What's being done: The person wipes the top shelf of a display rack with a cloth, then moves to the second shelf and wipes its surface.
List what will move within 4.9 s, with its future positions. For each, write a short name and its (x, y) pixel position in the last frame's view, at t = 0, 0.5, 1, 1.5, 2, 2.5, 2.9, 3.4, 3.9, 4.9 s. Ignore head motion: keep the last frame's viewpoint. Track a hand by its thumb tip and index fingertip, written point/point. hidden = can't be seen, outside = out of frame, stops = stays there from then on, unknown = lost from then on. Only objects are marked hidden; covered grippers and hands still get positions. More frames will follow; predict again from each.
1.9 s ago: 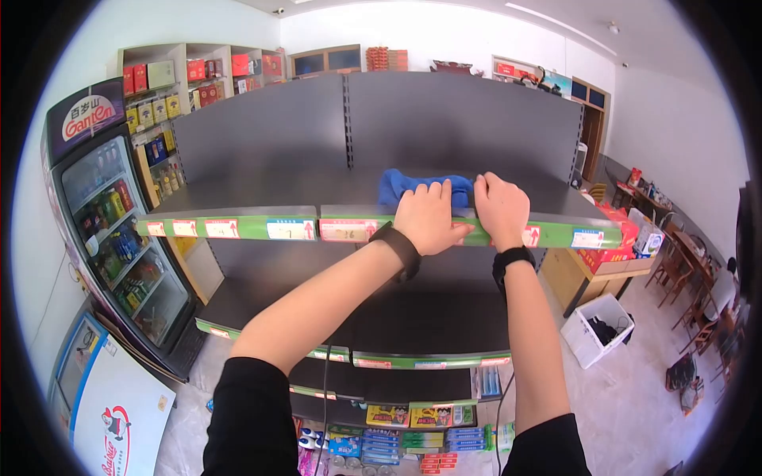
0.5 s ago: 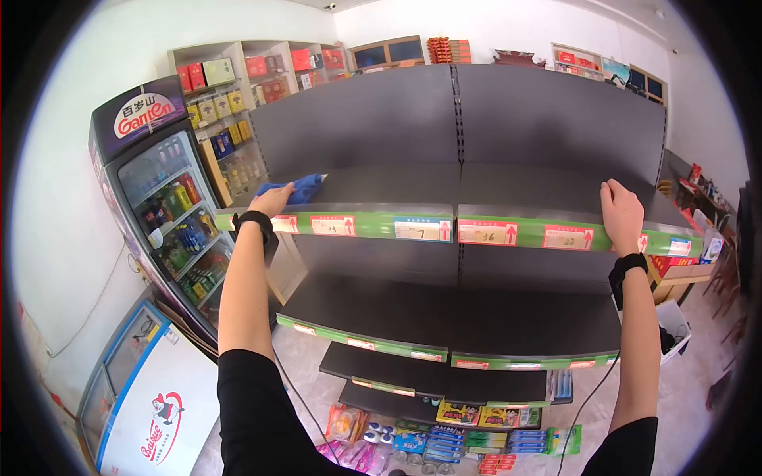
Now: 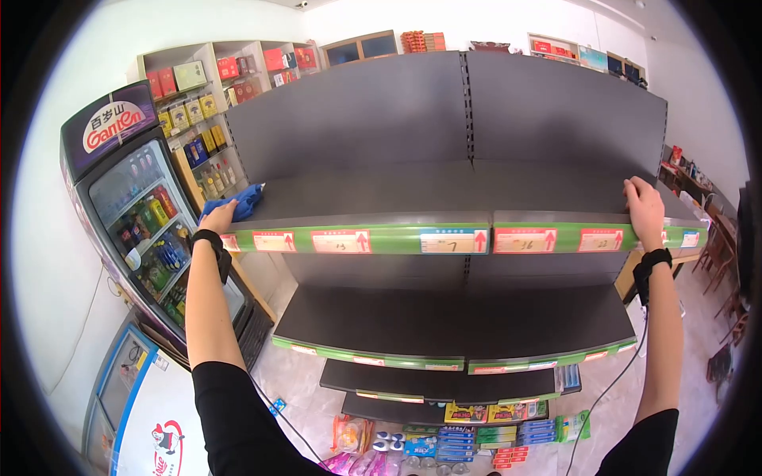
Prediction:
blue cleaning cloth: (236, 205) (228, 203) (287, 190) (325, 190) (447, 192) (523, 193) (529, 191) (489, 182) (554, 189) (594, 185)
left hand: (232, 205)/(235, 202) (233, 204)/(233, 201) (299, 186)/(279, 187) (330, 189)/(315, 185) (457, 201)/(428, 193) (534, 205)/(497, 196) (539, 193)/(504, 189) (484, 207)/(483, 186) (567, 202)/(548, 196) (610, 245)/(597, 211)
right hand: (628, 180)/(631, 193) (628, 179)/(630, 194) (627, 179)/(630, 195) (628, 178)/(631, 193) (630, 183)/(629, 195) (628, 183)/(629, 198) (630, 184)/(631, 199) (630, 184)/(629, 198) (630, 182)/(630, 198) (603, 205)/(595, 183)

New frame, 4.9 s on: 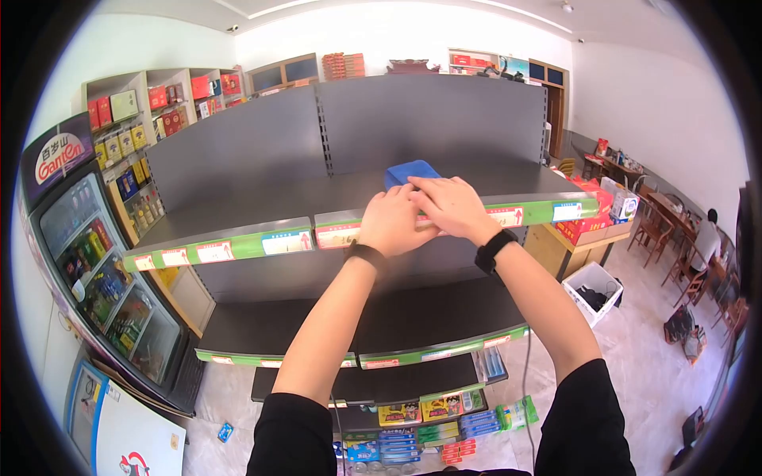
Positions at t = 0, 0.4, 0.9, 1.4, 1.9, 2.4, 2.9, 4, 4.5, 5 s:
blue cleaning cloth: (412, 177) (440, 175) (534, 175) (557, 175) (496, 176) (400, 176) (373, 174) (526, 162) (551, 170) (567, 176)
left hand: (439, 228)/(424, 200) (437, 223)/(427, 192) (439, 220)/(426, 195) (438, 224)/(424, 197) (443, 225)/(431, 180) (443, 222)/(419, 168) (439, 222)/(413, 206) (432, 223)/(419, 202) stops
right hand: (417, 193)/(416, 175) (431, 191)/(443, 196) (526, 177)/(538, 183) (545, 174)/(562, 182) (496, 171)/(501, 183) (397, 160)/(404, 173) (359, 164)/(373, 176) (521, 155)/(523, 164) (548, 162)/(548, 171) (571, 182)/(575, 178)

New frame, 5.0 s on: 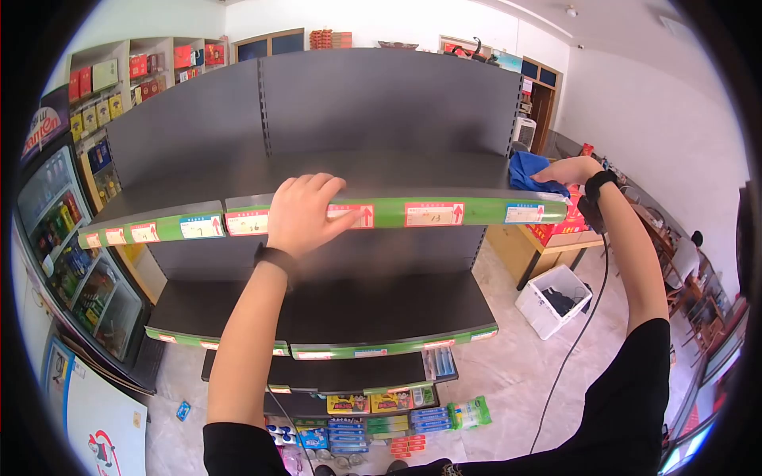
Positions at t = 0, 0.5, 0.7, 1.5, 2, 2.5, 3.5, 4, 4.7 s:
blue cleaning cloth: (532, 173) (473, 169) (402, 167) (270, 156) (289, 150) (424, 149) (530, 172) (501, 173) (309, 172)
left hand: (353, 210)/(337, 190) (354, 207)/(342, 167) (338, 187)/(322, 142) (270, 167)/(247, 135) (271, 168)/(252, 137) (275, 172)/(277, 171) (276, 173)/(278, 177) (275, 174)/(276, 177) (264, 171)/(255, 138)
right hand: (536, 181)/(543, 176) (482, 176)/(486, 178) (410, 176)/(421, 177) (287, 153)/(293, 153) (289, 157)/(296, 153) (424, 157)/(421, 151) (533, 174)/(537, 171) (509, 173)/(518, 181) (293, 169)/(307, 174)

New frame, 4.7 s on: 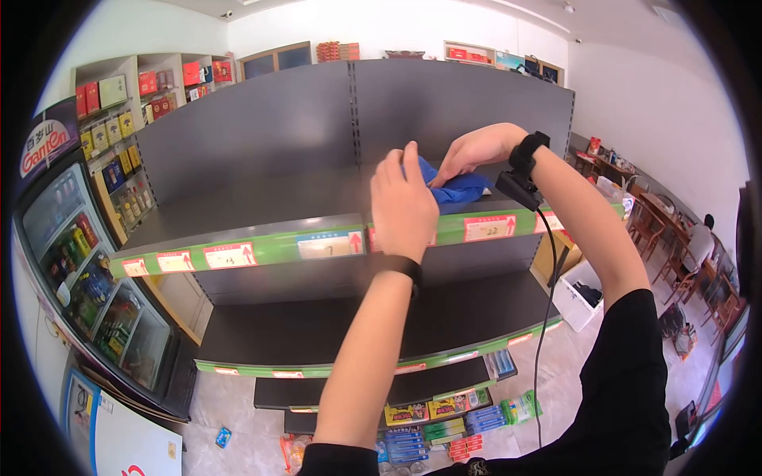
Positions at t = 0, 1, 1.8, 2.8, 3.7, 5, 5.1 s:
blue cleaning cloth: (450, 184) (369, 165) (556, 171) (592, 183) (506, 178) (418, 316) (409, 323)
left hand: (414, 181)/(408, 145) (409, 185)/(408, 147) (407, 190)/(417, 167) (410, 189)/(417, 189) (413, 187)/(418, 190) (414, 190)/(413, 192) (413, 189)/(413, 193)
right hand: (441, 181)/(439, 186) (380, 171)/(377, 163) (555, 175)/(555, 167) (609, 195)/(597, 189) (525, 193)/(513, 180) (443, 322)/(437, 313) (416, 333)/(413, 323)

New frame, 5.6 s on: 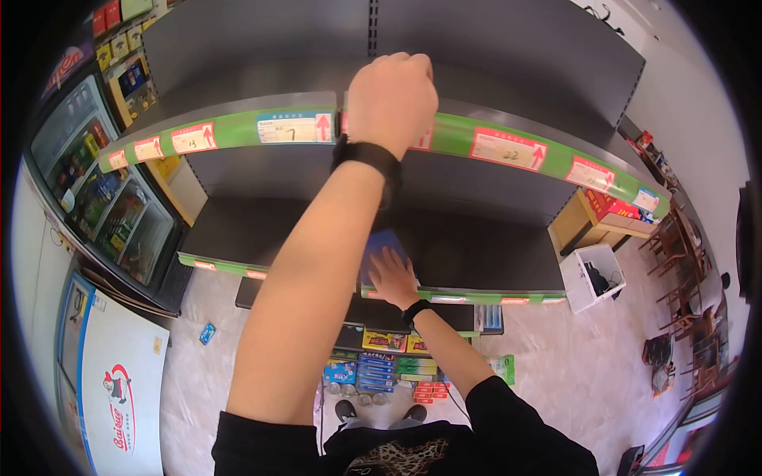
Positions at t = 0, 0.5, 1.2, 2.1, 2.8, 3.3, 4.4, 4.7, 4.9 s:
blue cleaning cloth: (383, 257) (508, 264) (544, 269) (576, 265) (393, 259) (370, 231) (542, 250) (551, 258) (558, 268)
left hand: (415, 76)/(421, 81) (452, 110)/(475, 93) (400, 280)/(396, 273) (398, 278)/(402, 262) (400, 276)/(399, 251) (398, 278)/(393, 248) (396, 279)/(398, 252) stops
right hand: (372, 275)/(374, 256) (497, 277)/(503, 259) (533, 280)/(541, 264) (578, 267)/(580, 257) (406, 279)/(389, 265) (377, 247)/(361, 231) (535, 264)/(538, 244) (546, 269)/(550, 249) (557, 279)/(560, 262)

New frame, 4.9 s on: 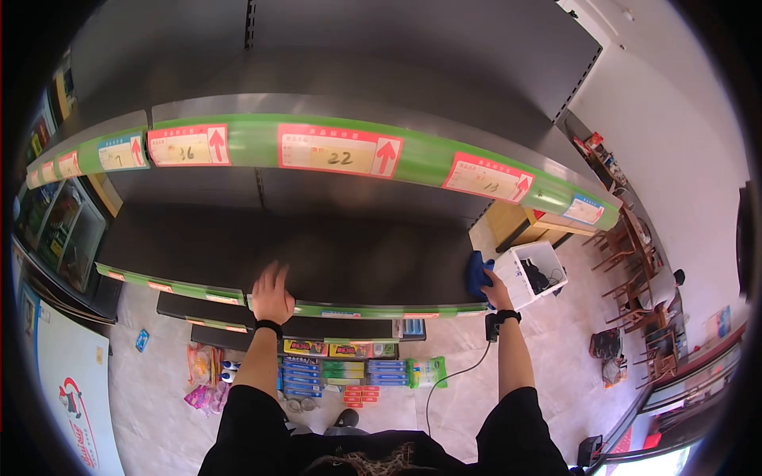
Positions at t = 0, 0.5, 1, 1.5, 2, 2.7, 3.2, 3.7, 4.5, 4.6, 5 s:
blue cleaning cloth: (480, 276) (460, 283) (391, 278) (373, 272) (372, 273) (300, 264) (226, 250) (147, 251) (110, 247) (110, 243) (127, 213)
left hand: (285, 293)/(284, 265) (286, 292)/(285, 265) (284, 292)/(284, 267) (289, 290)/(283, 269) (219, 315)/(203, 295) (145, 264)/(132, 249) (141, 262)/(136, 239) (139, 260)/(131, 236) (139, 263)/(123, 239) stops
right hand: (479, 288)/(483, 269) (461, 300)/(460, 281) (386, 299)/(382, 279) (369, 296)/(365, 272) (372, 296)/(365, 272) (300, 286)/(292, 262) (230, 274)/(220, 252) (156, 269)/(143, 259) (121, 256)/(109, 252) (119, 253)/(108, 247) (130, 227)/(126, 214)

